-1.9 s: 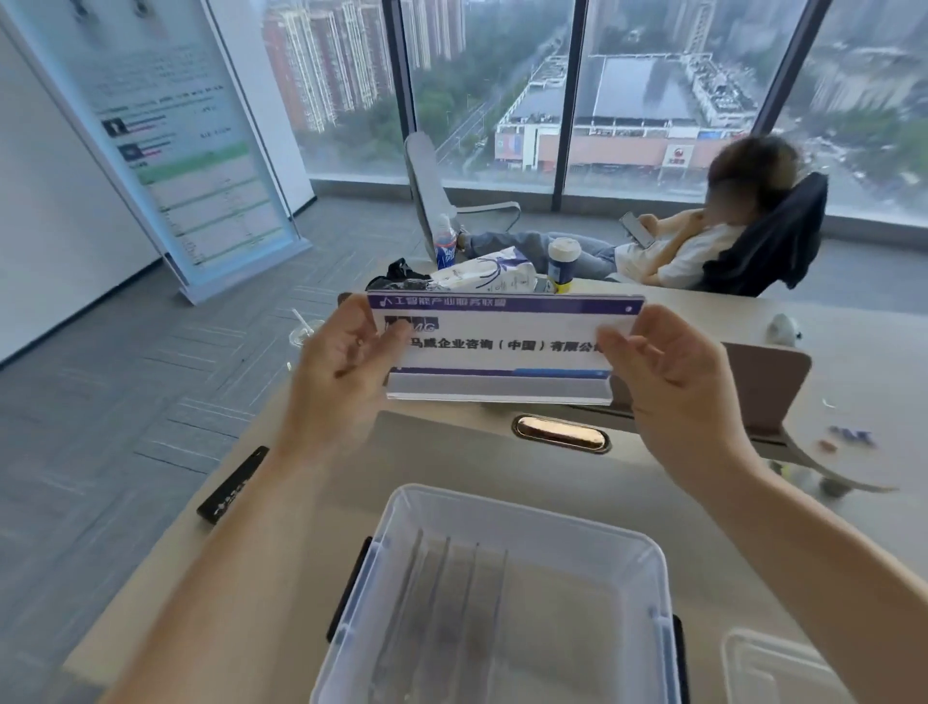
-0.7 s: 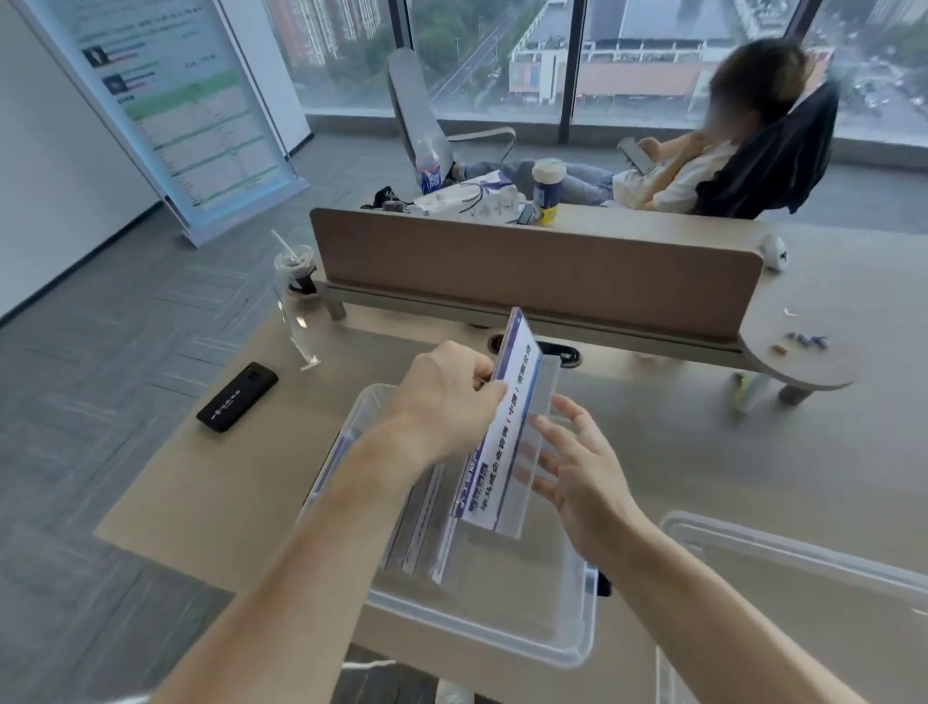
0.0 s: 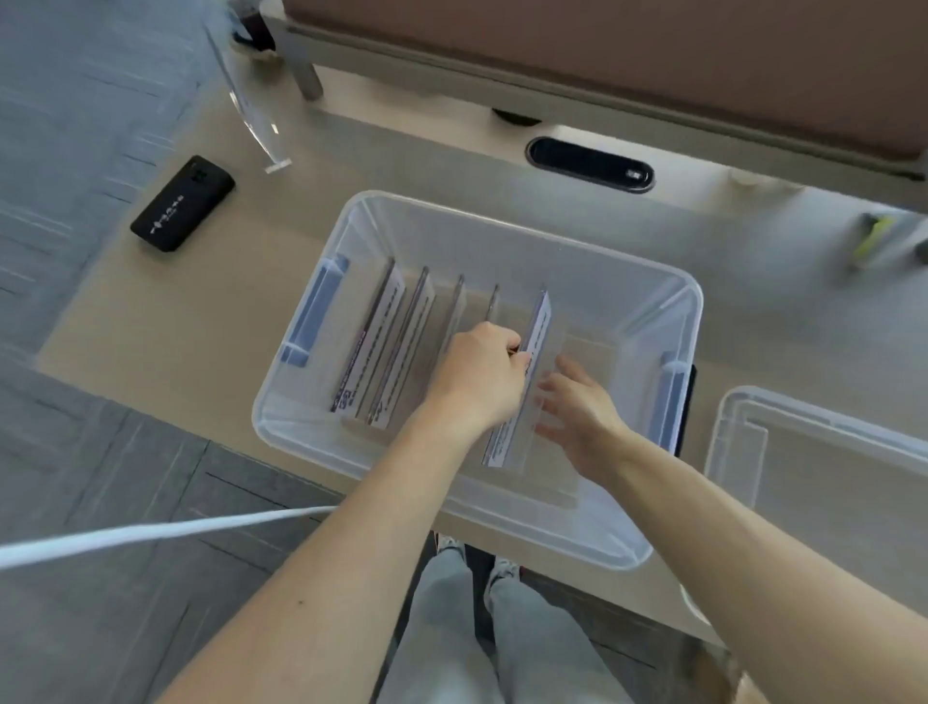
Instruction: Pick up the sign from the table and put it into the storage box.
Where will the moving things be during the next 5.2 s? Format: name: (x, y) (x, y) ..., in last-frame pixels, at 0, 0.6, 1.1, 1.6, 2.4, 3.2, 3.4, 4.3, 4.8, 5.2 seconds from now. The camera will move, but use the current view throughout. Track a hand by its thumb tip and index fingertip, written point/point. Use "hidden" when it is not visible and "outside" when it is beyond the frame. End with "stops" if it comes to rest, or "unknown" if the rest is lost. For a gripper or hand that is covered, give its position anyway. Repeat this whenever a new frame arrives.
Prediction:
acrylic sign with purple and white card, dark logo: (522, 380) (524, 378) (514, 378) (515, 377) (509, 343) stops
acrylic sign with purple and white card, blue round logo: (246, 105) (246, 105) (246, 105) (246, 105) (246, 105) (246, 105) (246, 105) (233, 90) (245, 114) (217, 45)
left hand: (518, 354)/(500, 378) (517, 358)/(519, 361) (516, 365)/(510, 346) (522, 362)/(507, 336) outside outside outside (185, 19)/(211, 21) (184, 95)/(180, 91) outside
right hand: (543, 389)/(539, 359) (519, 383)/(525, 370) (513, 386)/(535, 366) (516, 383)/(538, 361) outside outside outside (247, 75)/(277, 103) (262, 94)/(274, 92) (255, 39)/(249, 44)

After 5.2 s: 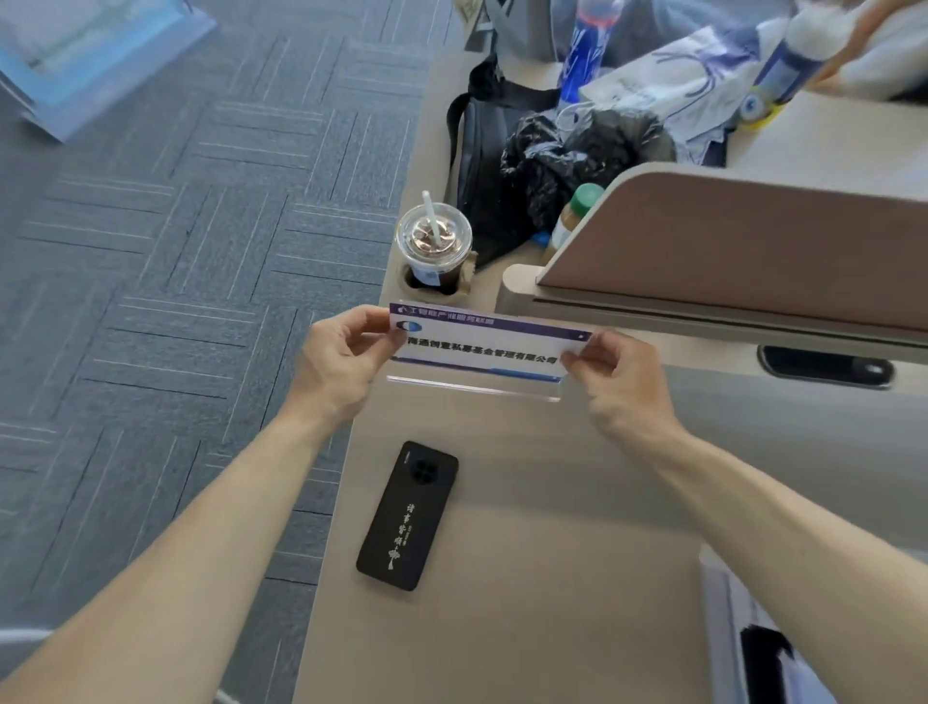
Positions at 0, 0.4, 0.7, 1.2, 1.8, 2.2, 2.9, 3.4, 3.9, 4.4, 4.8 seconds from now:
acrylic sign with purple and white card, blue round logo: (484, 350) (813, 267) outside hidden outside outside outside outside outside outside outside
left hand: (406, 329)/(409, 321) (692, 235)/(713, 205) unknown
right hand: (563, 353)/(568, 366) outside unknown

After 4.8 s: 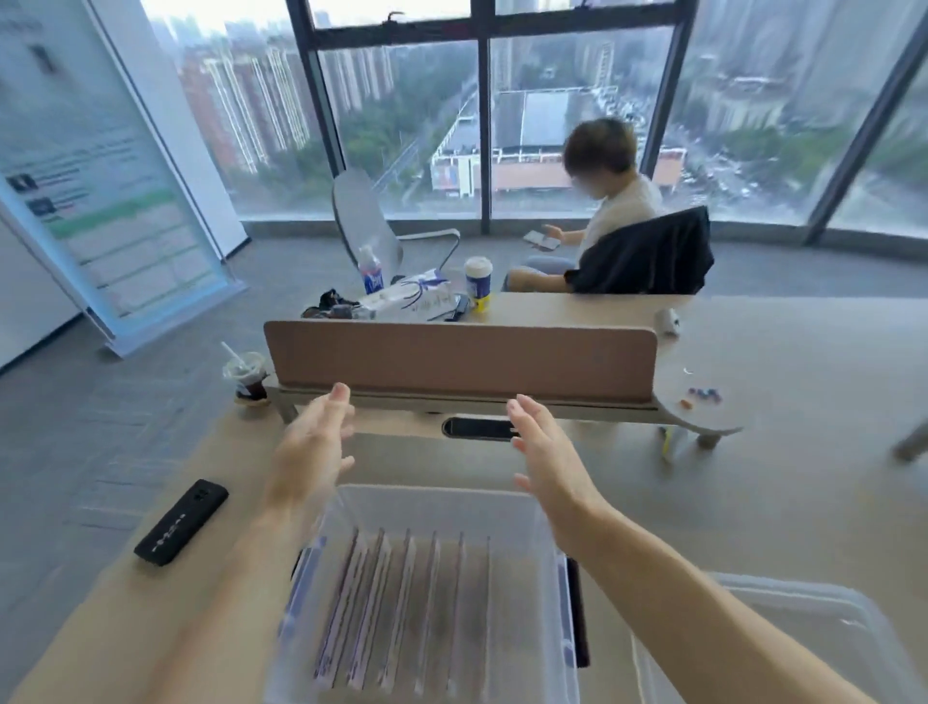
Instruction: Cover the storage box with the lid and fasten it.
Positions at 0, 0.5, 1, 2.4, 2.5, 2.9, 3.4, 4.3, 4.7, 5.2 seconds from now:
clear plastic box lid: (790, 646) (790, 646) (790, 646) (868, 477) (877, 430) (719, 388) (454, 400) (424, 538) (425, 586) (425, 592)
left hand: (338, 384)/(356, 389) (584, 407)/(587, 418) (715, 515)/(696, 529) (715, 454)/(704, 432) (719, 406)/(694, 381) (532, 381)/(511, 350) (281, 407)/(275, 376) (292, 499)/(297, 485) (310, 548)/(307, 530) (312, 556)/(312, 535)
right hand: (511, 402)/(513, 393) (871, 503)/(850, 491) outside outside outside outside (627, 418)/(612, 384) (569, 541)/(579, 524) (554, 600)/(562, 572) (554, 605)/(552, 574)

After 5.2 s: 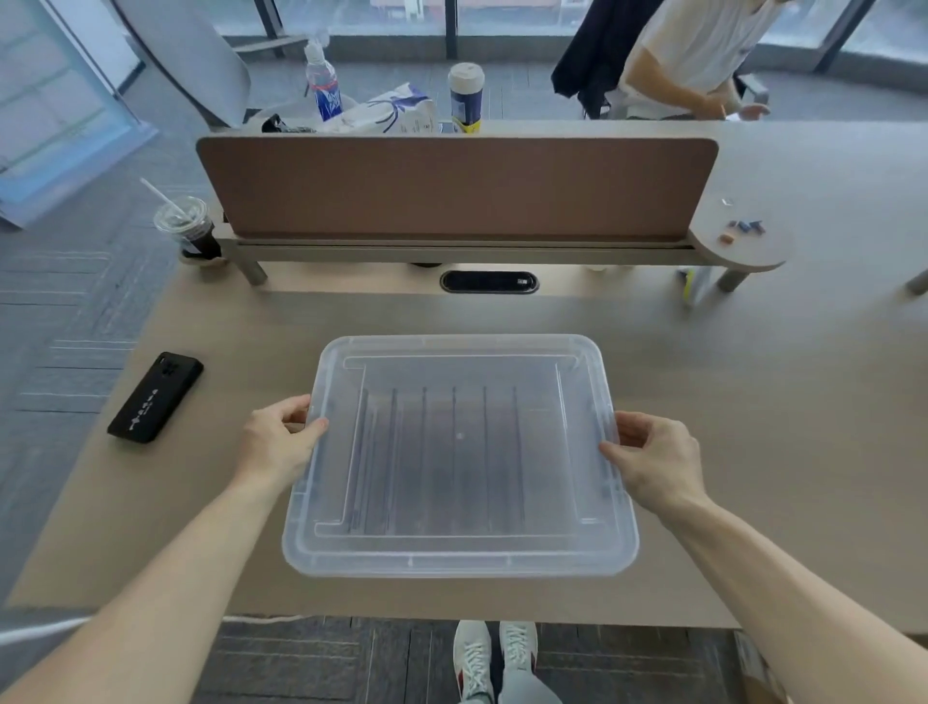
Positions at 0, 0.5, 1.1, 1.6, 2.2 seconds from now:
left hand: (325, 421)/(318, 401) (326, 426)/(318, 404) (328, 423)/(296, 426) (287, 419)/(306, 440) (419, 422)/(415, 362)
right hand: (605, 449)/(600, 420) (603, 452)/(600, 426) (596, 451)/(613, 452) (614, 461)/(596, 455) (527, 423)/(550, 371)

